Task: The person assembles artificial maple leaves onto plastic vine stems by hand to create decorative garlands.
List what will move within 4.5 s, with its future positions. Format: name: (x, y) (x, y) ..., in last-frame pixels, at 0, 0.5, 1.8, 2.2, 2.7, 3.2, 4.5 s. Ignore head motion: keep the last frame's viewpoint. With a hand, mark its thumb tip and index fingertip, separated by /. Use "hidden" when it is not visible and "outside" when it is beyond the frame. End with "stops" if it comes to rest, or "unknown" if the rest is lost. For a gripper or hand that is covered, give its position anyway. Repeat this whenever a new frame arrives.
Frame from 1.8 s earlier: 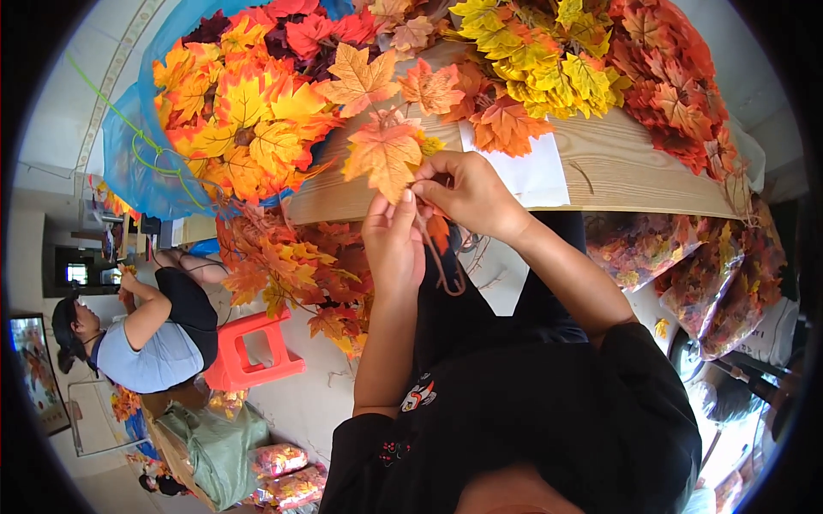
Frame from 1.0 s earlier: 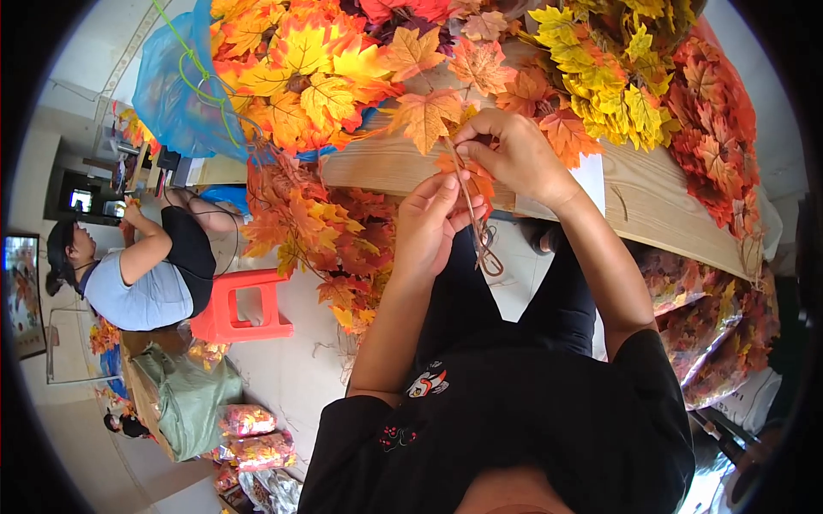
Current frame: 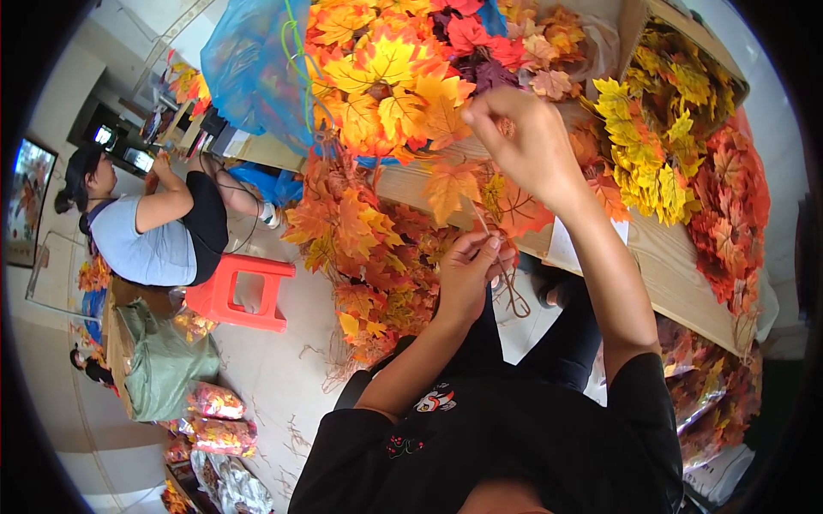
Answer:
brown vine stem with maple leaves: (486, 225) (477, 224) (493, 232) (497, 231) (495, 235) (490, 229) (487, 208)
salmon-red maple leaf sprig: hidden hidden (476, 179) (493, 205) (480, 223) (459, 190) (506, 176)
left hand: (493, 240)/(496, 233) (486, 236)/(490, 234) (483, 226)/(493, 224) (488, 233)/(496, 229) (485, 241)/(488, 233) (482, 245)/(492, 249) (484, 232)/(494, 229)
right hand: (472, 123)/(479, 121) (406, 45)/(412, 49) (510, 246)/(507, 240) (504, 243)/(501, 242) (496, 244)/(489, 243) (496, 220)/(494, 218) (567, 40)/(573, 41)

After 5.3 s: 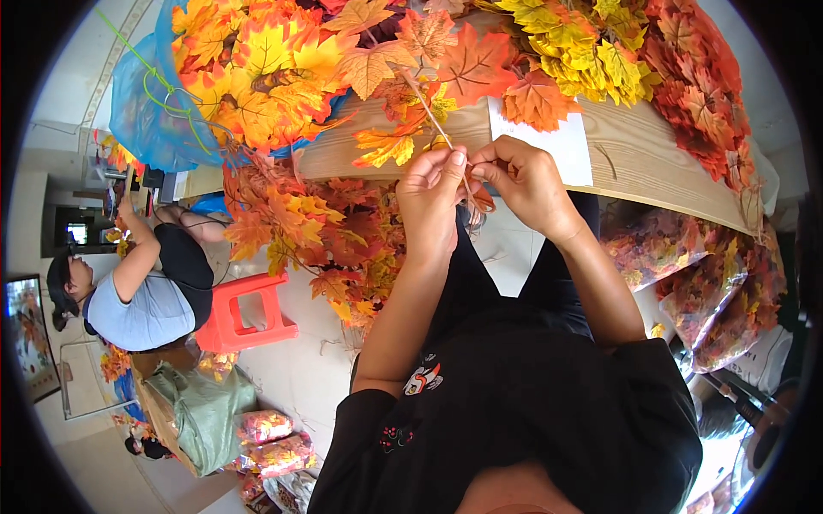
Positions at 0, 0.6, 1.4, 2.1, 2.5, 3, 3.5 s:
brown vine stem with maple leaves: (446, 139) (442, 140) (442, 144) (413, 190) (521, 269) (558, 247) (561, 230)
salmon-red maple leaf sprig: (476, 67) (472, 70) (466, 75) (431, 87) (559, 218) hidden hidden
small peach-orange maple leaf sprig: (481, 195) (479, 198) (483, 203) (488, 273) (534, 332) (546, 288) hidden
left hand: (456, 154)/(460, 150) (454, 157)/(455, 155) (454, 166)/(461, 158) (495, 267)/(476, 236) (530, 340)/(540, 323) (543, 293)/(545, 267) (498, 235)/(511, 237)
right hand: (480, 173)/(481, 167) (476, 171)/(477, 166) (469, 165)/(468, 167) (464, 230)/(468, 221) (539, 279)/(539, 282) (556, 249)/(560, 245) (534, 238)/(536, 230)

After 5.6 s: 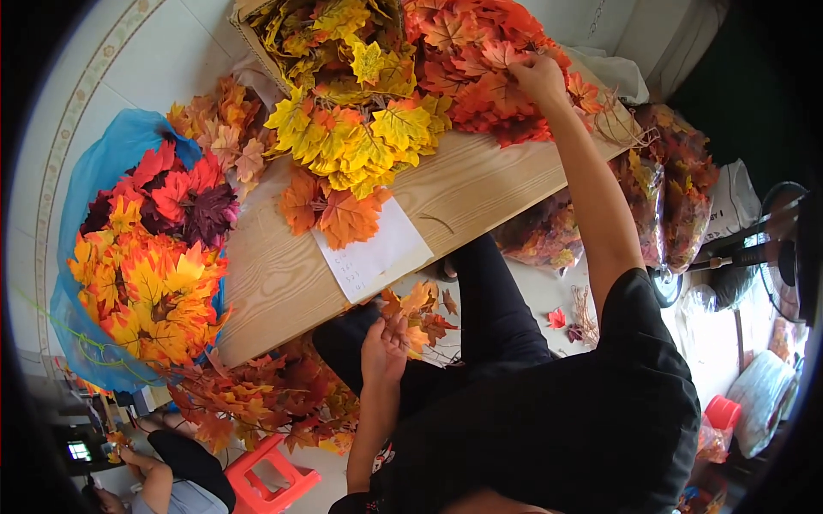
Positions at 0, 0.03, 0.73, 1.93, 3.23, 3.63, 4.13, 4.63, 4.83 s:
brown vine stem with maple leaves: (414, 321) (414, 322) (388, 329) (392, 326) (401, 321) (399, 316) (389, 321) (372, 322) (379, 320)
red-orange maple leaf sprig: (505, 57) (504, 56) (412, 323) (402, 349) (417, 337) (413, 310) (406, 308) (387, 312) (392, 310)
crimson and purple maple leaf sprig: hidden hidden hidden hidden hidden (163, 208) (165, 192) (214, 228) (247, 223)
left hand: (380, 321)/(386, 319) (381, 320)/(387, 319) (362, 318)/(372, 318) (387, 327)/(395, 320) (408, 332)/(408, 328) (400, 318)/(400, 320) (402, 314)/(404, 316) (378, 316)/(383, 314) (372, 314)/(380, 311)
right hand: (511, 67)/(520, 70) (512, 66)/(521, 70) (439, 313)/(435, 312) (400, 329)/(397, 327) (407, 313)/(407, 311) (209, 220)/(216, 211) (183, 176)/(190, 166) (251, 185)/(253, 177) (304, 188)/(305, 181)

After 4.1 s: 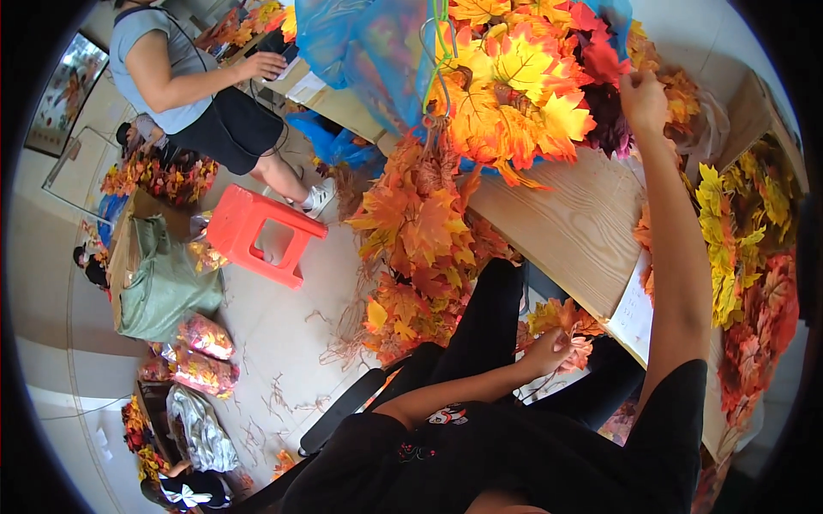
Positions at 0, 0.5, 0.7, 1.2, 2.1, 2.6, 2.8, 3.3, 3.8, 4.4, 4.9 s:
brown vine stem with maple leaves: (558, 334) (562, 325) (570, 332) (574, 342) (573, 346) (574, 347) (580, 355) (564, 340) (568, 335) (579, 348) (574, 346)
crimson and purple maple leaf sprig: (604, 58) (675, 182) (701, 235) (577, 367) (566, 371) (568, 355) (568, 379) (598, 348) (600, 346) (573, 332) (565, 332)
yellow-green maple leaf sprig: hidden hidden hidden hidden hidden hidden hidden (735, 185) (757, 285) (561, 381) (552, 381)
left hand: (571, 345)/(568, 346) (572, 330)/(573, 332) (574, 325)/(576, 329) (579, 329)/(581, 332) (572, 342)/(576, 345) (563, 355)/(561, 354) (559, 362)/(557, 367) (561, 350)/(573, 349) (569, 344)/(572, 348) (580, 347)/(578, 351) (577, 347)/(575, 351)
right hand: (624, 75)/(630, 78) (704, 207)/(703, 201) (714, 266)/(714, 260) (583, 367)/(586, 361) (574, 356)/(572, 357) (580, 355)/(579, 352) (593, 368)/(595, 366) (745, 184)/(744, 185) (770, 240)/(766, 244) (584, 369)/(586, 364) (580, 370)/(581, 365)

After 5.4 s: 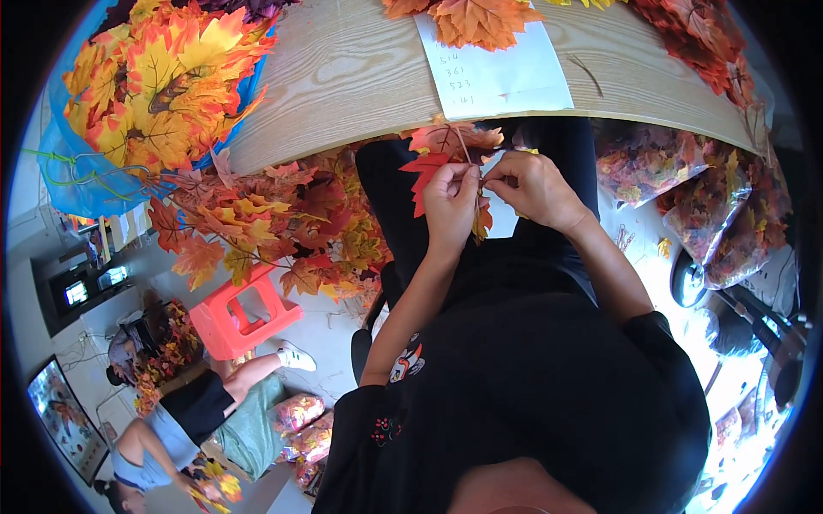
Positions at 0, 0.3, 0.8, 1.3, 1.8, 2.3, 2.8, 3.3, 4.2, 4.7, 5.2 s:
brown vine stem with maple leaves: (468, 164) (471, 165) (470, 166) (468, 167) (496, 163) (468, 159) (489, 155) (487, 157) (470, 161) (473, 160) (482, 158)
crimson and purple maple leaf sprig: (424, 175) (424, 175) (424, 170) (427, 173) (469, 157) (496, 130) (516, 142) (515, 148) hidden hidden hidden
yellow-green maple leaf sprig: (482, 218) (482, 222) (486, 223) (494, 224) (507, 186) (467, 146) (476, 150) (480, 156) (476, 136) (478, 135) (485, 137)
red-orange maple leaf sprig: hidden hidden hidden hidden hidden (702, 15) outside (712, 11) (484, 192) (482, 200) (483, 203)
left hand: (474, 167)/(477, 169) (479, 173)/(480, 174) (474, 174)/(478, 174) (471, 174)/(476, 174) (486, 202)/(495, 197) (449, 159)/(456, 156) (459, 164)/(464, 160) (463, 167)/(470, 166) (469, 154)/(477, 158) (476, 159)/(480, 161) (485, 170)/(487, 170)
right hand: (498, 184)/(497, 179) (493, 186)/(494, 183) (487, 183)/(488, 183) (484, 182)/(484, 183) (509, 146)/(513, 145) (623, 75)/(611, 63) (697, 5)/(701, 6) unknown

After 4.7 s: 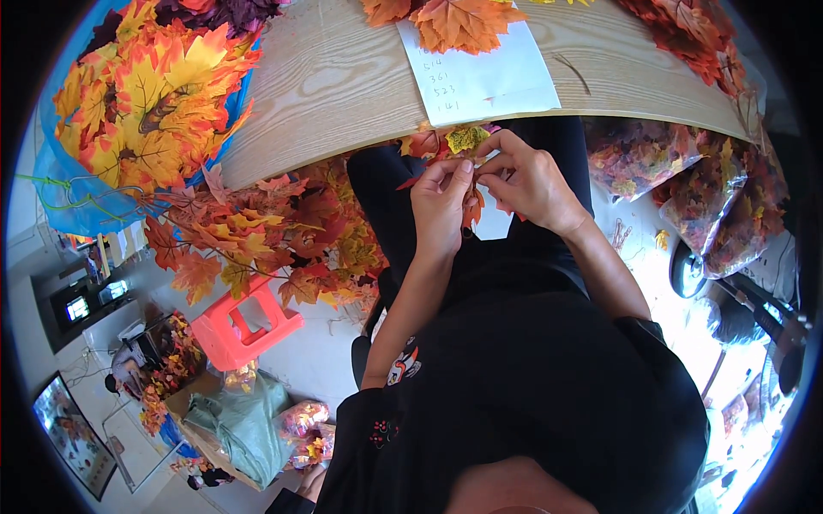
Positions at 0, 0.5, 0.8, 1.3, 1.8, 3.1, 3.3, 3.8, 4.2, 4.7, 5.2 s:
brown vine stem with maple leaves: (463, 164) (471, 162) (470, 164) (473, 158) (467, 174) (429, 174) (454, 167) (466, 176) stops
red-orange maple leaf sprig: (472, 206) (473, 208) (472, 211) (462, 149) (478, 174) (393, 154) (425, 148) (434, 146) (437, 151) (446, 156) (483, 139)
crimson and purple maple leaf sprig: hidden hidden hidden hidden outside (397, 89) (502, 195) (470, 199) (470, 207) (472, 219) (451, 178)
left hand: (466, 163)/(470, 165) (475, 174)/(478, 174) (477, 181)/(480, 179) (489, 179)/(490, 172) (470, 165)/(476, 163) (425, 161)/(432, 156) (446, 162)/(453, 156) (454, 173)/(461, 166) (458, 174)/(466, 171) (464, 186)/(473, 181) (468, 197)/(473, 200)
right hand: (491, 177)/(490, 162) (487, 185)/(493, 170) (487, 187)/(494, 171) (500, 153)/(492, 138) outside (468, 49)/(476, 40) (538, 203)/(546, 208) (483, 190)/(479, 184) (482, 191)/(481, 186) (474, 192)/(472, 190) (477, 176)/(477, 171)

